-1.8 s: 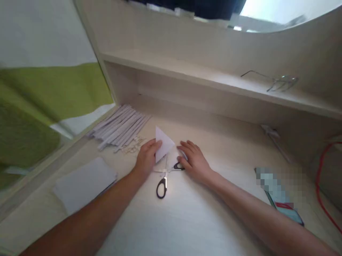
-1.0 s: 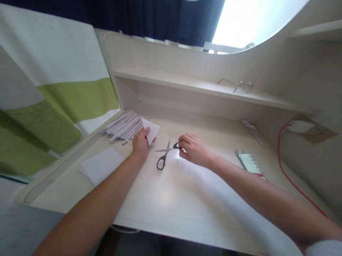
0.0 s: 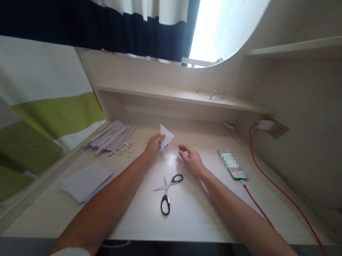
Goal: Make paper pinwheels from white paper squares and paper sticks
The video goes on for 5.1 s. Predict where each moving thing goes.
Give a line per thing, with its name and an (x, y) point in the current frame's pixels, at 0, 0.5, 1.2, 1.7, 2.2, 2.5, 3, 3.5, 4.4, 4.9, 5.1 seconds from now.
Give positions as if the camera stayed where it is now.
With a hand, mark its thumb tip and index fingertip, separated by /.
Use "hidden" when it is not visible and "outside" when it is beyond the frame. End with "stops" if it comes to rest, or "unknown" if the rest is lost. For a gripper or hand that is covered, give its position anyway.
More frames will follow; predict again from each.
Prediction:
creased white paper square: (162, 148) (177, 154) (178, 153) (174, 156) (176, 160) (175, 164) (177, 163) (179, 162) (166, 148) (162, 150) (162, 151)
right hand: (178, 152)/(176, 148) (183, 155)/(183, 160) (186, 156)/(187, 157) (182, 162)/(177, 157) (183, 157)/(179, 160) (180, 161)/(179, 164) (179, 165)/(181, 166) (183, 160)/(182, 158) (172, 195)/(175, 181) (171, 201)/(180, 188) (181, 191)/(184, 192)

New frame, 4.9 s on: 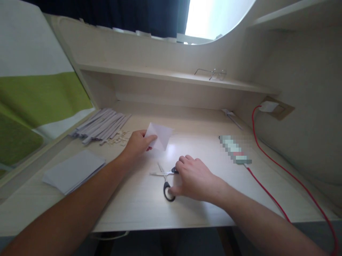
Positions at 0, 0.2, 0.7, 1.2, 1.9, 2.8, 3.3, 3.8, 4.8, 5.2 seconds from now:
creased white paper square: (159, 136) (159, 137) (158, 134) (179, 151) (160, 131) (164, 135) (164, 135) (169, 141) (166, 139) (166, 139)
black-handled scissors: (165, 175) (171, 176) (185, 155) (201, 140) (184, 153) (181, 161) stops
left hand: (159, 137)/(157, 140) (158, 137)/(157, 137) (157, 132)/(154, 138) (177, 151)/(174, 159) (156, 133)/(151, 144) (158, 137)/(153, 147) (159, 136)/(150, 148) (164, 143)/(158, 153) (163, 140)/(156, 151) (163, 140)/(156, 150)
right hand: (171, 188)/(180, 174) (182, 177)/(185, 179) (185, 163)/(192, 164) (188, 150)/(191, 146) (178, 166)/(184, 167) (176, 173)/(188, 175) stops

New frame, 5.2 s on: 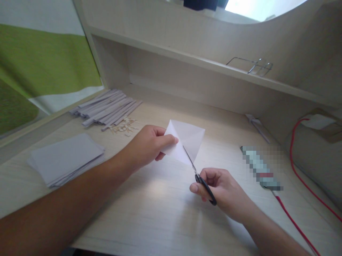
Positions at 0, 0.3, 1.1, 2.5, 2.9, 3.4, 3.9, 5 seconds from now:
creased white paper square: (183, 140) (183, 140) (184, 156) (181, 126) (183, 129) stops
black-handled scissors: (197, 174) (197, 173) (224, 151) (199, 167) (200, 169) stops
left hand: (177, 141)/(167, 153) (178, 141)/(169, 152) (176, 151)/(178, 154) (177, 130)/(167, 141) (178, 132)/(170, 144) (177, 133)/(167, 145) stops
right hand: (187, 188)/(202, 194) (187, 187)/(203, 193) (202, 163)/(206, 159) (192, 183)/(201, 185) (191, 185)/(202, 188) (192, 185)/(202, 190) (190, 183)/(204, 193) (191, 185)/(203, 193)

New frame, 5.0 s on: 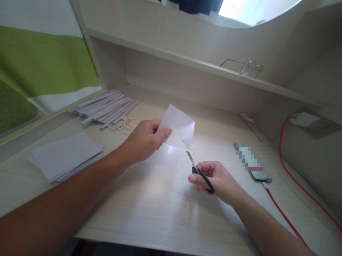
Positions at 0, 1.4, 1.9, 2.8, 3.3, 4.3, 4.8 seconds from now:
creased white paper square: (177, 128) (181, 134) (181, 134) (181, 133) (175, 127) (195, 145) (177, 122)
black-handled scissors: (194, 166) (195, 165) (194, 164) (194, 164) (217, 144) (216, 150) (197, 158)
left hand: (173, 130)/(164, 142) (177, 137)/(170, 146) (178, 136)/(170, 146) (176, 134)/(169, 145) (171, 130)/(161, 139) (189, 150)/(181, 160) (172, 127)/(164, 140)
right hand: (187, 178)/(198, 186) (187, 176)/(198, 185) (186, 176)/(199, 186) (186, 176)/(198, 186) (200, 155)/(202, 159) (200, 158)/(200, 163) (189, 170)/(190, 175)

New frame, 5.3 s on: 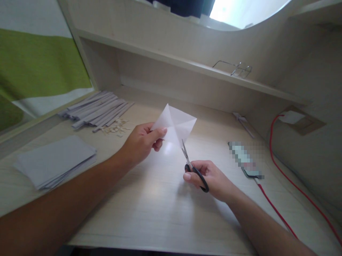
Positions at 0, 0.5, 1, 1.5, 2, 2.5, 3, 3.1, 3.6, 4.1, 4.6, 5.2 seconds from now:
creased white paper square: (174, 126) (176, 128) (175, 131) (175, 129) (174, 129) (174, 129) (174, 129) (174, 129) (174, 130) (174, 130) (178, 135) (177, 135)
left hand: (169, 130)/(160, 142) (171, 133)/(164, 142) (169, 139)/(161, 147) (170, 140)/(163, 149) (170, 140)/(165, 149) (171, 139)/(167, 149) (172, 139)/(168, 149) (172, 139)/(168, 149) (172, 139)/(167, 150) (172, 139)/(167, 150) (174, 145)/(169, 156) (175, 145)/(170, 155)

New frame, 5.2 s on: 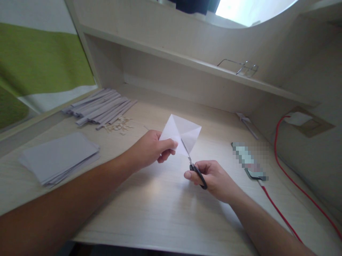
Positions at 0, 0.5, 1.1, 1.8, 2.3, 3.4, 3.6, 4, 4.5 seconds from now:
creased white paper square: (181, 134) (181, 133) (182, 133) (176, 134) (192, 155) (176, 124) (177, 125) stops
black-handled scissors: (192, 164) (192, 163) (192, 163) (223, 141) (219, 147) (192, 167) stops
left hand: (178, 144)/(173, 154) (178, 145)/(173, 153) (178, 144)/(172, 154) (172, 141)/(172, 137) (187, 152)/(184, 157) (171, 128)/(164, 141) (172, 129)/(165, 142) stops
right hand: (182, 174)/(198, 183) (183, 173)/(200, 183) (183, 174)/(199, 183) (201, 149)/(202, 148) (201, 154)/(201, 158) (185, 182)/(195, 186) (185, 181)/(194, 186) stops

